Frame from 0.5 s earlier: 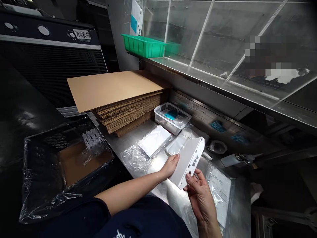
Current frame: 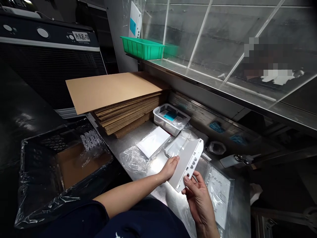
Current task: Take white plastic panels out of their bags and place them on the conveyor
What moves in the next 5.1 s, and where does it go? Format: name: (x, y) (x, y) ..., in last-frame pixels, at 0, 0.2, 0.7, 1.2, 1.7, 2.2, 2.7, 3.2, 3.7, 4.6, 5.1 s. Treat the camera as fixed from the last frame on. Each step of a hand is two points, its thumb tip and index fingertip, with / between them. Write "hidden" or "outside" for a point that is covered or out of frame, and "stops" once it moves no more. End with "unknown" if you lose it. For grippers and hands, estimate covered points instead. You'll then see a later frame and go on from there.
white plastic panel with port holes: (187, 164) (186, 165) (186, 169) (185, 171) (197, 170) (171, 162) (186, 154) (186, 150) (184, 182) (175, 163) (181, 162)
small white wipe: (207, 157) (207, 157) (207, 157) (207, 157) (207, 157) (209, 153) (240, 155) (182, 162) (206, 154) (202, 153) (202, 153)
left hand: (180, 156)/(182, 164) (180, 156)/(182, 165) (177, 207)/(186, 149) (185, 156)/(179, 145) (188, 157)/(192, 166) (170, 152)/(172, 163) (185, 144)/(188, 154) (181, 141)/(185, 151) (175, 170)/(180, 166) (173, 166)/(171, 159) (182, 151)/(187, 155)

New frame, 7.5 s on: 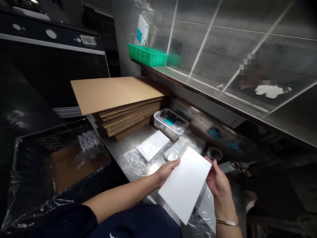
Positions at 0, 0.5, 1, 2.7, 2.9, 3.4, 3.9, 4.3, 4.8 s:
white plastic panel with port holes: (185, 183) (185, 173) (184, 172) (207, 181) (209, 189) (193, 174) (194, 173) (201, 172) (199, 173)
left hand: (179, 159)/(187, 168) (177, 152)/(187, 161) (176, 152)/(187, 162) (193, 188)/(198, 185) (191, 190)/(200, 186) (188, 156)/(190, 159) (186, 160)/(186, 167) (190, 166)/(193, 173) (189, 166)/(194, 171)
right hand: (213, 160)/(206, 158) (197, 180)/(193, 178) (192, 182)/(190, 177) (203, 188)/(200, 178) unknown

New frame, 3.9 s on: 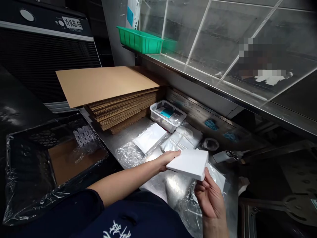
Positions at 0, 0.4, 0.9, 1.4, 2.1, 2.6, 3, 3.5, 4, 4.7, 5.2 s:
white plastic panel with port holes: (188, 163) (194, 162) (192, 163) (192, 163) (151, 160) (172, 158) (168, 150) (177, 154) (176, 148) (152, 138) (151, 137)
clear plastic bag: hidden hidden hidden hidden (180, 146) (182, 153) (180, 154) (180, 155) (173, 147) (144, 146) (142, 145)
left hand: (182, 151)/(182, 158) (184, 156)/(188, 163) (184, 156)/(189, 161) (187, 165)/(190, 159) (146, 163)/(149, 156) (169, 162)/(169, 154) (164, 156)/(165, 147) (171, 162)/(171, 150) (162, 137)/(182, 146) (151, 129)/(150, 129) unknown
right hand: (204, 172)/(203, 167) (194, 170)/(192, 165) (193, 171)/(189, 168) (192, 171)/(189, 167) (179, 158)/(176, 160) (180, 148)/(181, 153) (186, 145)/(187, 148) (194, 142)/(194, 144) (178, 138)/(176, 139) unknown

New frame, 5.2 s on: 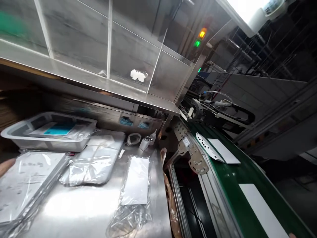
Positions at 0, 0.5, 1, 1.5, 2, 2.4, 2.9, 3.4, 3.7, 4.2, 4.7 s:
white plastic panel with port holes: (260, 210) (179, 206) (63, 200) (67, 197) (66, 195) (65, 196) (65, 197) (85, 192) (80, 194) (79, 194) (78, 196)

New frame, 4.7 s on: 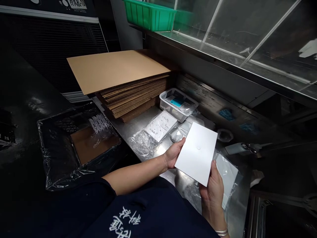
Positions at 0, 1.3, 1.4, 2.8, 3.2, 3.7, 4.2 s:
white plastic panel with port holes: (196, 153) (186, 146) (182, 144) (189, 155) (190, 155) (203, 172) (201, 163)
left hand: (184, 139)/(200, 149) (179, 136)/(192, 144) (177, 135)/(187, 142) (179, 139)/(193, 151) (179, 139)/(194, 153) (185, 169)/(188, 168) (197, 145)/(198, 147)
right hand: (213, 161)/(207, 157) (200, 163)/(196, 156) (198, 172)/(197, 163) (204, 175)/(200, 170) (200, 176)/(199, 169) (194, 180)/(195, 174) (213, 173)/(207, 169)

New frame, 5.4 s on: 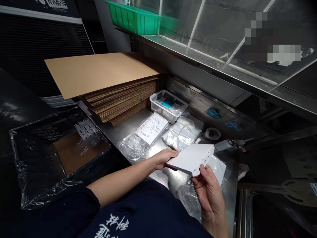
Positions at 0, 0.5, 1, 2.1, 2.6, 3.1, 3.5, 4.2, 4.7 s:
white plastic panel with port holes: (191, 159) (194, 157) (193, 157) (175, 134) (169, 161) (157, 164) (169, 150) (178, 144) (167, 140)
clear plastic bag: hidden hidden hidden hidden hidden (179, 133) (179, 138) (181, 138) (171, 136)
small white wipe: (198, 141) hidden hidden (181, 136) (195, 132) (192, 144) hidden hidden hidden
left hand: (180, 155)/(182, 157) (176, 146)/(177, 149) (180, 156)/(180, 146) (162, 131)/(170, 138) (158, 149)/(167, 158) (149, 168)/(154, 157) (166, 154)/(170, 152) (178, 149)/(174, 140) (149, 134)/(169, 137)
right hand: (200, 166)/(201, 163) (193, 168)/(195, 164) (190, 167)/(192, 164) (186, 139)/(186, 134) (194, 138)/(193, 134) (180, 147)/(178, 149) (181, 145)/(180, 145) (194, 130)/(193, 130) (175, 132)/(172, 132)

